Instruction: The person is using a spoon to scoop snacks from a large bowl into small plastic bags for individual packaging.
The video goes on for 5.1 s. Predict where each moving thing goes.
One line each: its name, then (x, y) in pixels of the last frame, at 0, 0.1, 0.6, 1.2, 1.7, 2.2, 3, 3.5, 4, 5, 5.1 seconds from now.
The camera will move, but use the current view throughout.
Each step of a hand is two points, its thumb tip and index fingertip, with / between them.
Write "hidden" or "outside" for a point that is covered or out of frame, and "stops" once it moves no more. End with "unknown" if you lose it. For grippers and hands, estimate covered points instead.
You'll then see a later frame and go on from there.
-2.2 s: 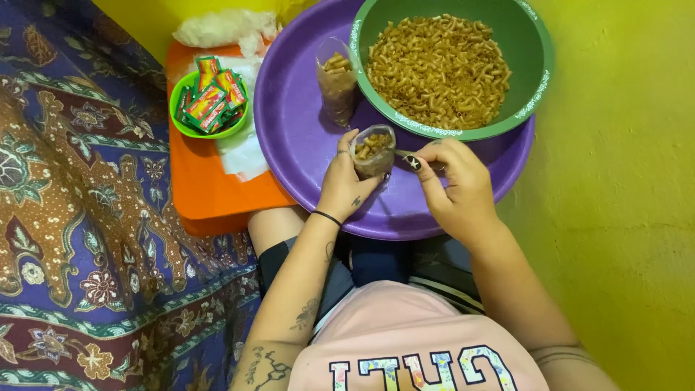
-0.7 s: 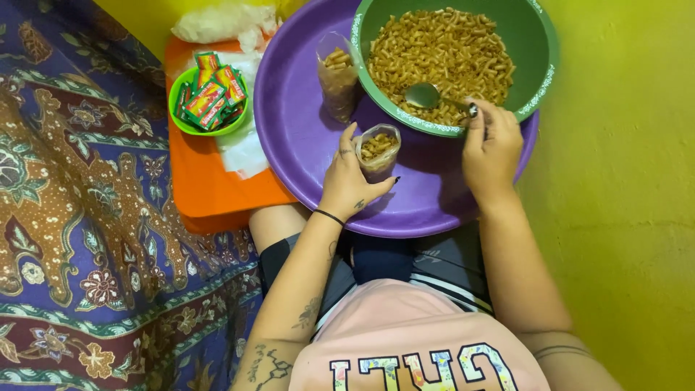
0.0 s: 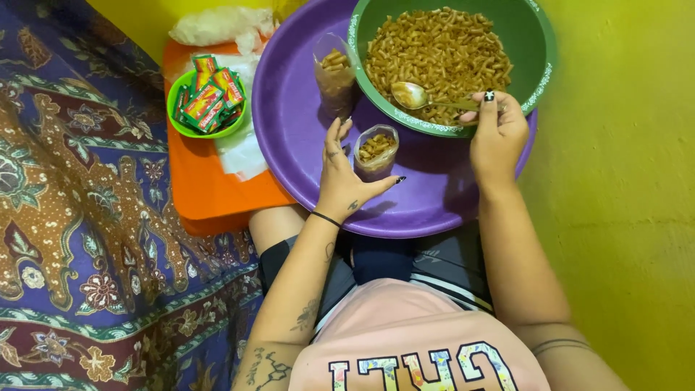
metal spoon: (445, 104) (446, 103) (431, 113) (414, 151) (417, 148) (472, 106) (463, 121) stops
small clear plastic snack bag: (376, 154) (375, 154) (375, 153) (373, 156) (375, 159) (377, 162) (369, 161) (361, 166) (363, 163) stops
left hand: (396, 182)/(337, 121) (396, 183)/(338, 120) (391, 182)/(345, 122) (381, 179)/(360, 123) (386, 182)/(360, 125) (389, 177)/(360, 132) (362, 165)/(350, 155) (341, 160)/(340, 138) (343, 154)/(338, 136) (345, 149)/(337, 132) (345, 150)/(333, 127)
right hand: (491, 97)/(474, 97) (497, 97)/(482, 97) (477, 120)/(461, 113) (435, 147)/(433, 156) (446, 147)/(435, 154) (488, 113)/(484, 123) (380, 152)/(378, 131) (379, 158)/(379, 143) (386, 145)/(378, 140) (391, 134)/(386, 126) (378, 145)/(372, 133)

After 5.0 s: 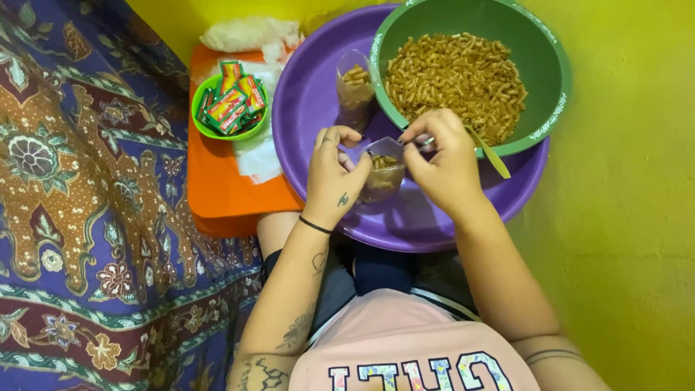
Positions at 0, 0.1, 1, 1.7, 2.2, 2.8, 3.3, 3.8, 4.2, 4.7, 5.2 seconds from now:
metal spoon: (482, 144) (482, 144) (482, 144) (482, 144) (482, 144) (482, 144) (482, 144) (482, 144) (478, 138) (490, 123) (486, 135)
left hand: (364, 159)/(357, 141) (363, 159)/(354, 136) (381, 203)/(359, 148) (381, 197)/(370, 154) (383, 188)/(373, 156) (393, 180)/(369, 147) (404, 186)/(353, 137) (396, 196)/(365, 141) (396, 177)/(389, 173) (394, 193)/(351, 139) (399, 199)/(349, 136)
right hand: (409, 148)/(405, 139) (396, 157)/(391, 145) (400, 201)/(406, 165) (381, 197)/(384, 166) (382, 192)/(386, 161) (389, 188)/(388, 155) (373, 205)/(386, 151) (444, 176)/(458, 136) (483, 166)/(483, 147) (500, 126)/(491, 125) (524, 125)/(510, 130)

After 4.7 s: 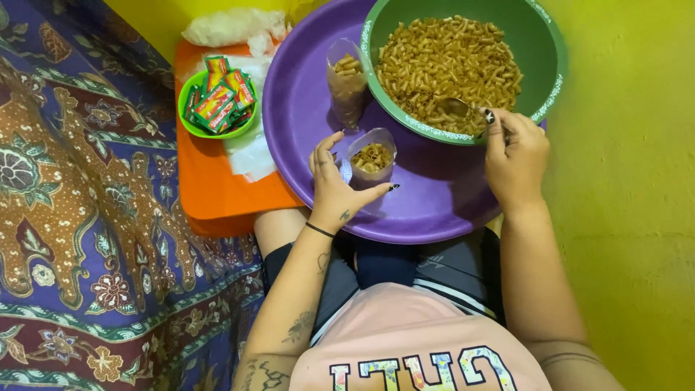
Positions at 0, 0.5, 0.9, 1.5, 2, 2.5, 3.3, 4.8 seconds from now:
metal spoon: (480, 113) (478, 125) (486, 115) (439, 127) (418, 146) (400, 158) (411, 146) (466, 122)
left hand: (386, 188)/(340, 135) (391, 194)/(337, 133) (391, 196)/(341, 133) (390, 197)/(348, 136) (382, 191)/(351, 137) (382, 187)/(356, 140) (382, 190)/(360, 144) (391, 194)/(353, 145)
right hand: (491, 116)/(481, 115) (516, 114)/(501, 119) (535, 98)/(518, 108) (484, 109)/(468, 121) (455, 154)/(432, 151) (415, 162)/(403, 163) (435, 151)/(421, 152) (521, 108)/(498, 116)

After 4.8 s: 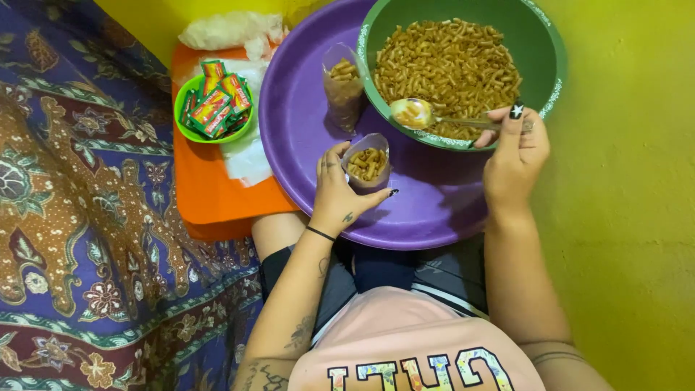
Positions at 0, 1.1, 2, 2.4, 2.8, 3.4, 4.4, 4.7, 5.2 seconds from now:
metal spoon: (463, 122) (407, 154) (408, 151) (485, 90) (460, 82) (466, 87) (437, 112) (433, 116) (403, 148)
right hand: (517, 107)/(494, 116) (432, 155)/(424, 160) (434, 152)/(427, 160) (525, 94)/(523, 77) (476, 77)/(466, 78) (496, 74)/(483, 77) (471, 89)/(451, 102) (468, 98)/(446, 107) (417, 142)/(411, 152)

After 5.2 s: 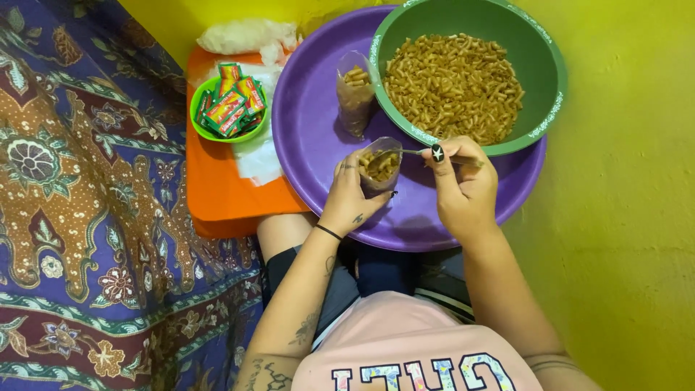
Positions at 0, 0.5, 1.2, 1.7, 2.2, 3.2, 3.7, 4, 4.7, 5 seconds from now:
metal spoon: (418, 153) (415, 154) (414, 162) (420, 155) (418, 167) (460, 109) (472, 108) (461, 115) (440, 144) (430, 153)
left hand: (389, 196)/(367, 152) (390, 194)/(374, 151) (388, 189)/(366, 150) (393, 187)/(365, 146) (393, 195)/(368, 143) (388, 189)/(367, 159) (393, 189)/(360, 152) (395, 188)/(359, 145) (400, 187)/(368, 133) (403, 186)/(366, 134)
right hand: (432, 148)/(425, 158) (427, 154)/(428, 164) (422, 159)/(427, 171) (432, 153)/(431, 164) (424, 164)/(425, 175) (480, 102)/(470, 103) (508, 97)/(499, 97) (499, 105)/(494, 104) (468, 155)/(454, 160) (442, 157)/(435, 165)

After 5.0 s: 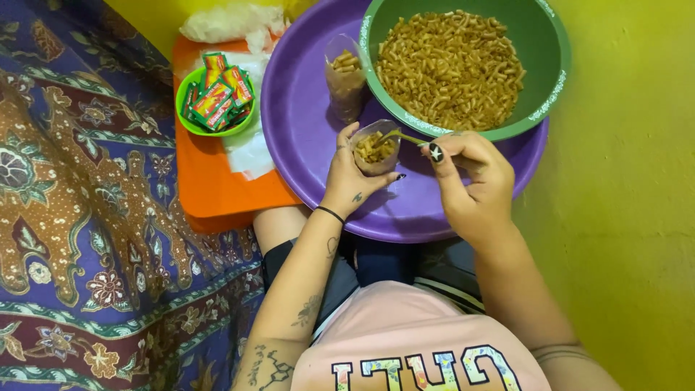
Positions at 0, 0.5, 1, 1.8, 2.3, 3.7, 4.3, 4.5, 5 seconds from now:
metal spoon: (421, 142) (408, 156) (454, 87) (446, 99) (442, 110) (419, 150) (430, 144) (420, 143) (472, 92)
left hand: (397, 177)/(358, 125) (395, 178)/(359, 127) (395, 176)/(346, 124) (402, 187)/(337, 117) (382, 179)/(358, 121) (397, 178)/(372, 148) (399, 177)/(371, 139) (401, 186)/(371, 138) (400, 186)/(369, 136)
right hand: (433, 145)/(427, 155) (417, 155)/(416, 167) (476, 90)/(474, 79) (474, 90)/(465, 88) (477, 102)/(469, 102) (428, 151)/(426, 165) (438, 143)/(439, 156) (431, 140)/(429, 154) (504, 88)/(488, 90)

